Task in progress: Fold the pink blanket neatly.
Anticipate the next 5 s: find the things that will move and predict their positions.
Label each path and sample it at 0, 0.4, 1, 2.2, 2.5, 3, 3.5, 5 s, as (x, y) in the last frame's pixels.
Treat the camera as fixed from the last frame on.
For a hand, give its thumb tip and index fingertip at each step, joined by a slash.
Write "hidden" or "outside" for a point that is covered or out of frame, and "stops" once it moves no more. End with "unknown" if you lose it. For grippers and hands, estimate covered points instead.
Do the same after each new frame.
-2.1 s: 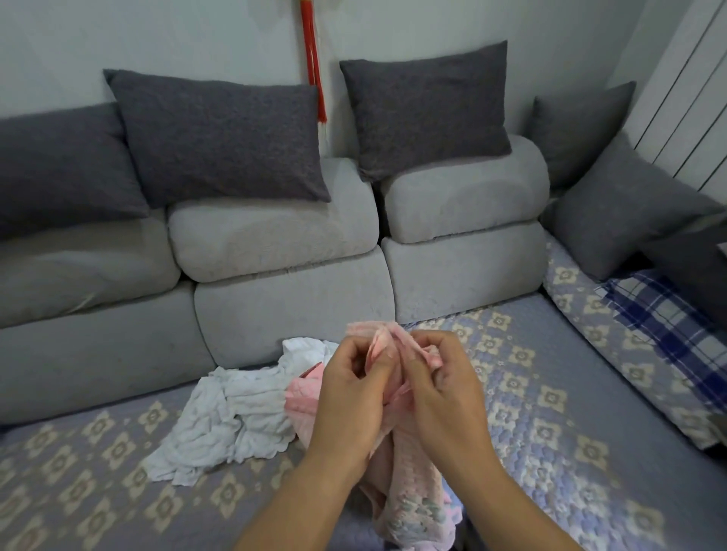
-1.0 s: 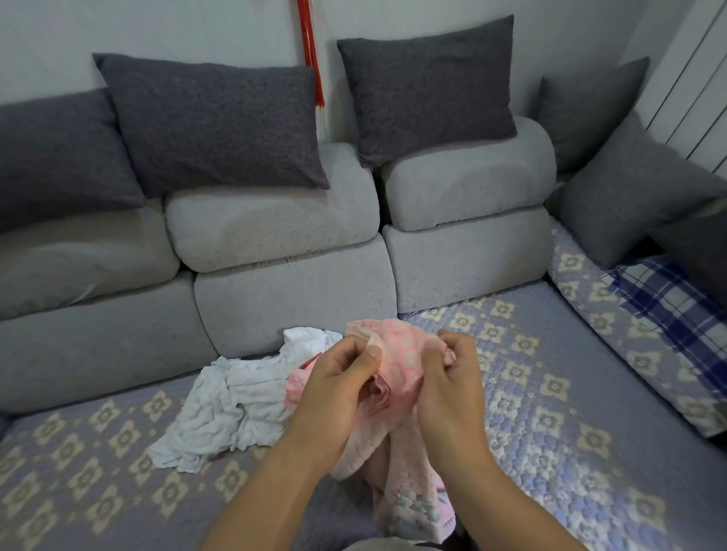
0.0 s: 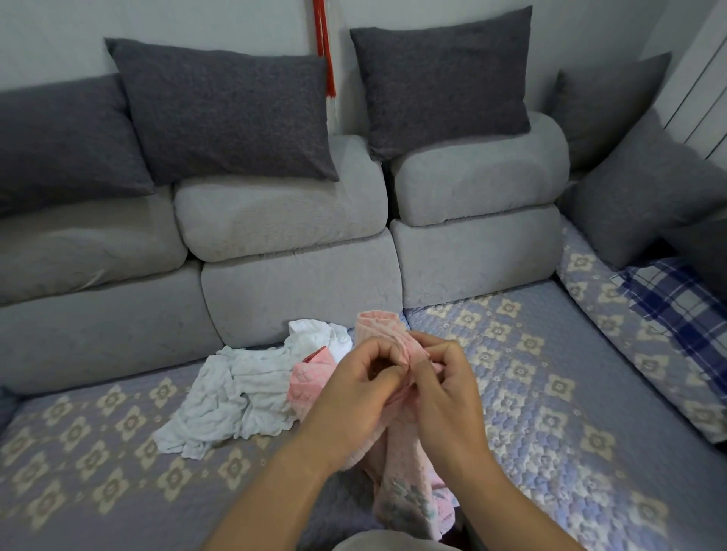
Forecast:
pink floral blanket: (395, 426) (396, 425) (400, 431) (381, 430) (379, 426) (366, 420) (375, 435) (390, 425)
left hand: (406, 365)/(406, 368) (391, 354)/(395, 364) (399, 363)/(401, 361) (368, 363)/(366, 370) (361, 365)/(362, 373) (296, 374)/(303, 373) (357, 386)/(370, 382) (316, 410)/(325, 369)
right hand: (414, 347)/(406, 356) (412, 351)/(404, 358) (406, 351)/(395, 364) (376, 389)/(380, 367) (382, 397)/(377, 381) (417, 380)/(420, 351) (379, 383)/(384, 380) (482, 360)/(483, 357)

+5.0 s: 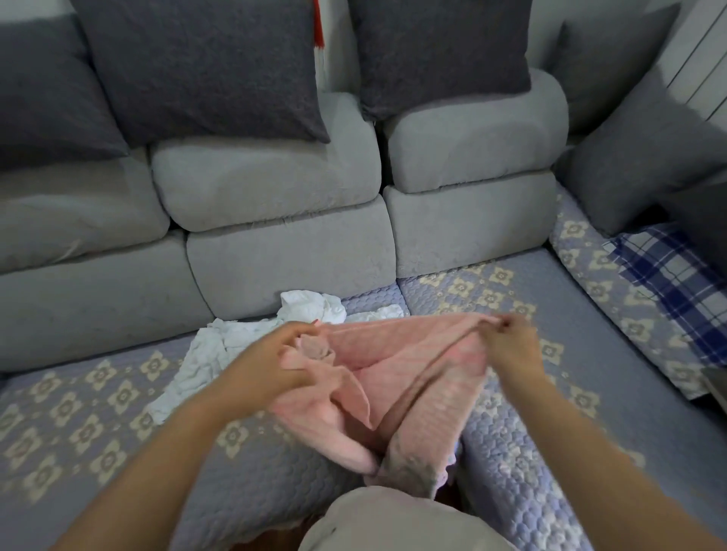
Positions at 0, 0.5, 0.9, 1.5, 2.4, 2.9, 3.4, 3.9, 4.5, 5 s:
pink floral blanket: (392, 392) (359, 430) (403, 396) (658, 67) outside outside (509, 380) (466, 428) (507, 389) (497, 392)
left hand: (317, 379)/(325, 338) (174, 426)/(184, 413) (222, 320)/(220, 320) outside outside outside (344, 328)/(347, 338) (309, 402)/(322, 411) (414, 322)/(411, 319) (443, 314)/(431, 329)
right hand: (484, 326)/(484, 323) (543, 417)/(520, 403) (595, 323)/(598, 320) outside outside unknown

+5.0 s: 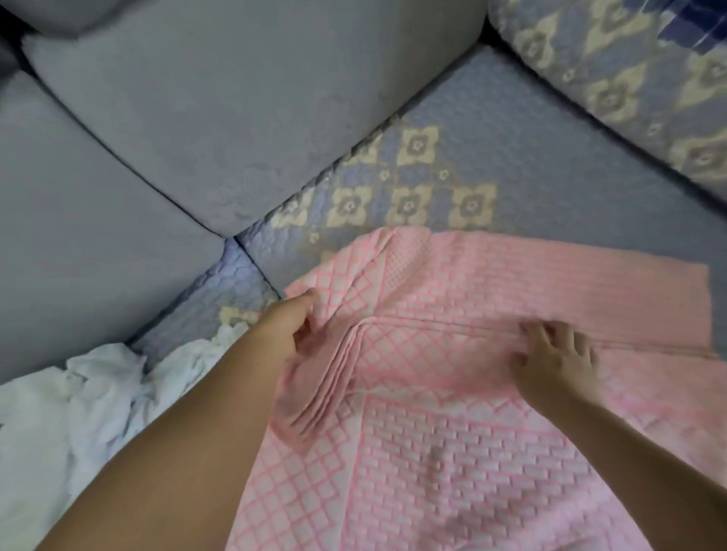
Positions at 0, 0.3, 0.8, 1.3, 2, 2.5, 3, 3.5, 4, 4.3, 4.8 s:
pink floral blanket: (466, 409) (441, 373) (430, 349) (458, 355) (554, 379) (548, 379) (552, 331) (575, 331) (575, 331) (587, 357) (531, 363)
left hand: (323, 290)/(319, 317) (262, 231)/(254, 226) (355, 250)/(350, 218) (345, 235)/(330, 221) (493, 308)/(491, 250) (385, 253)/(381, 256) (443, 194)/(429, 165) (540, 300)/(557, 254) (514, 392)/(514, 344) (452, 435)/(455, 389) (348, 320)/(314, 322)
right hand: (518, 355)/(525, 327) (512, 348)/(523, 323) (498, 309)/(515, 291) (657, 274)/outside (646, 365)/(656, 328) outside/(726, 392) outside (704, 312)/outside outside outside (517, 319)/(547, 284)

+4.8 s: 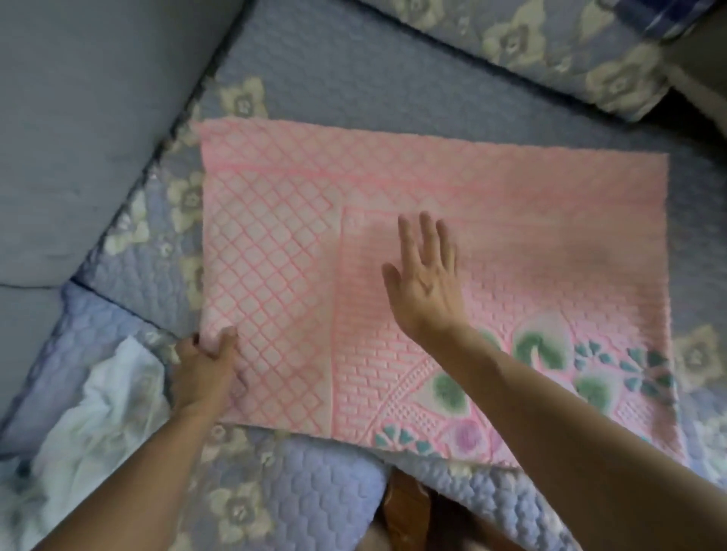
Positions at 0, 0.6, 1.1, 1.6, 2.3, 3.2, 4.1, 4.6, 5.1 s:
pink floral blanket: (437, 290) (396, 298) (362, 294) (342, 313) (336, 310) (332, 308) (360, 314) (413, 340) (547, 302)
left hand: (233, 326)/(204, 340) (193, 354)/(202, 369) (208, 360)/(209, 370) (228, 440)/(204, 406) (209, 406)/(191, 420) (173, 413)/(156, 444) (203, 395)/(190, 397) (365, 550)/(343, 514) (660, 493)/(630, 434)
right hand: (391, 262)/(409, 218) (293, 198)/(299, 150) (177, 217)/(223, 188) (218, 220)/(239, 162) (200, 216)/(228, 165) (251, 179)/(260, 129) (226, 187)/(252, 143) (482, 133)/(472, 107) (665, 164)/(676, 130)

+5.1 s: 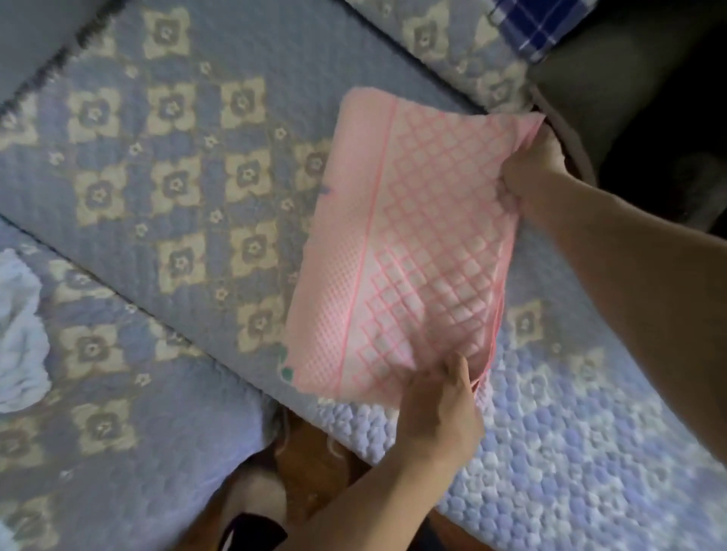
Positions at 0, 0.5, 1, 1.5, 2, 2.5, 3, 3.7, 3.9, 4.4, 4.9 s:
pink floral blanket: (403, 250) (426, 252) (420, 250) (428, 260) (418, 262) (422, 340) (427, 333) (427, 333) (427, 333) (427, 333) (428, 280)
left hand: (461, 405)/(453, 364) (424, 363)/(419, 330) (334, 372)/(300, 328) (288, 383)/(315, 335) (298, 333)/(284, 331) (349, 419)/(316, 385) (365, 257)/(338, 220) (379, 369)/(381, 325) (329, 378)/(365, 343) (327, 398)/(357, 352) (337, 333)/(345, 333)
right hand: (510, 157)/(524, 134) (488, 230)/(499, 233) (462, 365)/(462, 368) (505, 355)/(490, 364) (463, 373)/(474, 363) (510, 422)/(520, 399) (423, 228)/(436, 198) (471, 326)/(470, 288) (489, 336)/(463, 310) (499, 369)/(475, 335) (482, 297)/(480, 295)

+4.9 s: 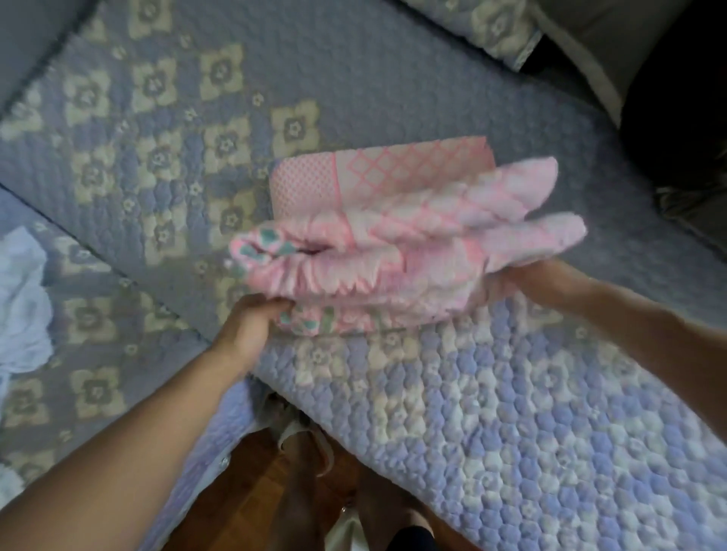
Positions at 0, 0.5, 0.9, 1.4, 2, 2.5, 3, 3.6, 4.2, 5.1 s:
pink floral blanket: (403, 244) (388, 225) (385, 204) (397, 212) (389, 192) (389, 192) (389, 206) (109, 331) (105, 160) (138, 158)
left hand: (299, 303)/(309, 302) (347, 235)/(336, 192) (337, 178)/(328, 136) (307, 148)/(268, 138) (360, 182)/(340, 145) (320, 185)/(300, 155) (299, 156)/(300, 200) (7, 251)/(54, 272) (134, 213)/(93, 149) (125, 179)/(117, 135)
right hand: (474, 266)/(475, 265) (490, 207)/(486, 235) (451, 130)/(490, 146) (490, 158)/(491, 171) (486, 109)/(519, 101) (421, 152)/(442, 122) (458, 153)/(485, 178) (240, 280)/(234, 301) (182, 139)/(211, 106) (135, 131)/(137, 86)

